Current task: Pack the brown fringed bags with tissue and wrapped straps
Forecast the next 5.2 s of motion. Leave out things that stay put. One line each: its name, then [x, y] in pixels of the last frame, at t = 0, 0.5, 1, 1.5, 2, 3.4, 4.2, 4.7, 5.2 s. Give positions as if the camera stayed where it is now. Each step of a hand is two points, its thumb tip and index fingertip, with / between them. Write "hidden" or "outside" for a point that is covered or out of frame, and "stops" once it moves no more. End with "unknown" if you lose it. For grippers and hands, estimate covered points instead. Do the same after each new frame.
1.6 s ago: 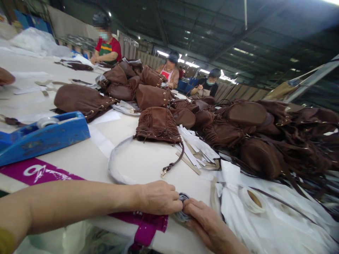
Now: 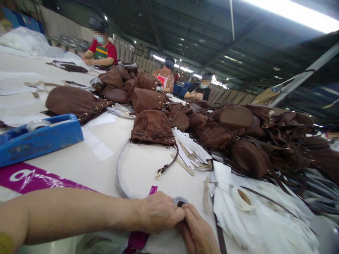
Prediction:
brown fringed bag: [153, 128] [153, 128] [153, 128] [153, 128] [153, 128] [147, 137] [144, 134] [141, 127] [141, 126]
tissue-wrapped bag strap: [180, 206] [171, 204] [167, 198] [164, 201] [160, 205] [157, 188] [154, 170] [149, 146] [141, 145]
left hand: [174, 221]/[175, 221] [165, 221]/[166, 221] [164, 214]/[163, 212] [156, 203]/[156, 203] [152, 212]/[154, 210] [150, 196]/[148, 196] [149, 177]/[152, 169] [146, 146]/[146, 141] [140, 143]/[143, 142]
right hand: [184, 222]/[177, 221] [176, 224]/[167, 216] [172, 212]/[164, 209] [172, 213]/[163, 214] [163, 223]/[162, 221] [164, 200]/[154, 195] [161, 175]/[160, 177] [158, 140]/[154, 138] [152, 144]/[141, 129]

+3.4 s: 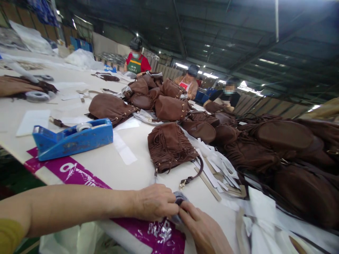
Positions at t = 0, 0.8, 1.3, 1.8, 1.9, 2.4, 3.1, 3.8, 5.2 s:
brown fringed bag: [169, 146] [169, 143] [165, 135] [165, 134] [167, 135] [165, 136] stops
tissue-wrapped bag strap: [179, 206] [180, 186] [175, 159] [166, 156] [166, 156] [169, 160] [173, 160] [170, 155] [170, 155]
left hand: [172, 214]/[169, 213] [174, 193]/[177, 185] [173, 159]/[171, 151] [167, 154]/[169, 152] [166, 152]/[169, 152] [167, 158]/[175, 160] [173, 160]/[179, 158] [173, 153]/[168, 160] [172, 154]/[169, 161]
right hand: [187, 222]/[175, 213] [187, 193]/[186, 196] [185, 153]/[180, 150] [178, 156]/[167, 138] [177, 156]/[168, 137] [178, 159]/[165, 147] [179, 161]/[169, 147] [201, 171]/[194, 164] [209, 181]/[211, 190]

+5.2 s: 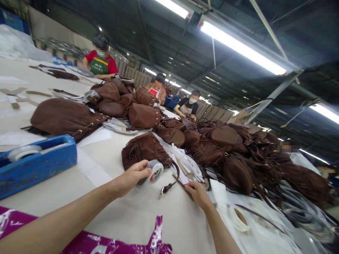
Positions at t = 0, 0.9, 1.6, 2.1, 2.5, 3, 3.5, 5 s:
brown fringed bag: [144, 150] [144, 150] [144, 150] [144, 150] [144, 150] [145, 154] [144, 156] [142, 157]
tissue-wrapped bag strap: [153, 171] [153, 171] [154, 172] [156, 176] [155, 175] [161, 187] stops
tan paper strip: [184, 188] [182, 185] [191, 194] [179, 208] [169, 200] [163, 199] [154, 178] [155, 181]
left hand: [155, 170]/[152, 177] [156, 170]/[152, 177] [156, 171]/[153, 178] [158, 179]/[156, 181] [155, 176]/[155, 175] [156, 193]/[157, 191] [156, 194]/[157, 192] [159, 192]/[155, 194]
right hand: [185, 185]/[187, 192] [187, 185]/[186, 191] [198, 194]/[191, 201] [181, 207]/[180, 215] [173, 203]/[171, 210] [162, 192]/[159, 198] [158, 194]/[158, 187] [165, 198]/[159, 197]

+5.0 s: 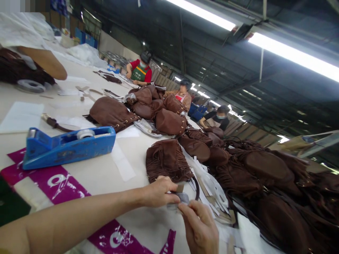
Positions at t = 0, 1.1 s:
tissue-wrapped bag strap: [180, 200] [174, 209]
tan paper strip: [180, 190] [176, 204]
left hand: [179, 202]/[174, 203] [175, 211]/[168, 211]
right hand: [184, 212]/[178, 208] [178, 206]/[180, 200]

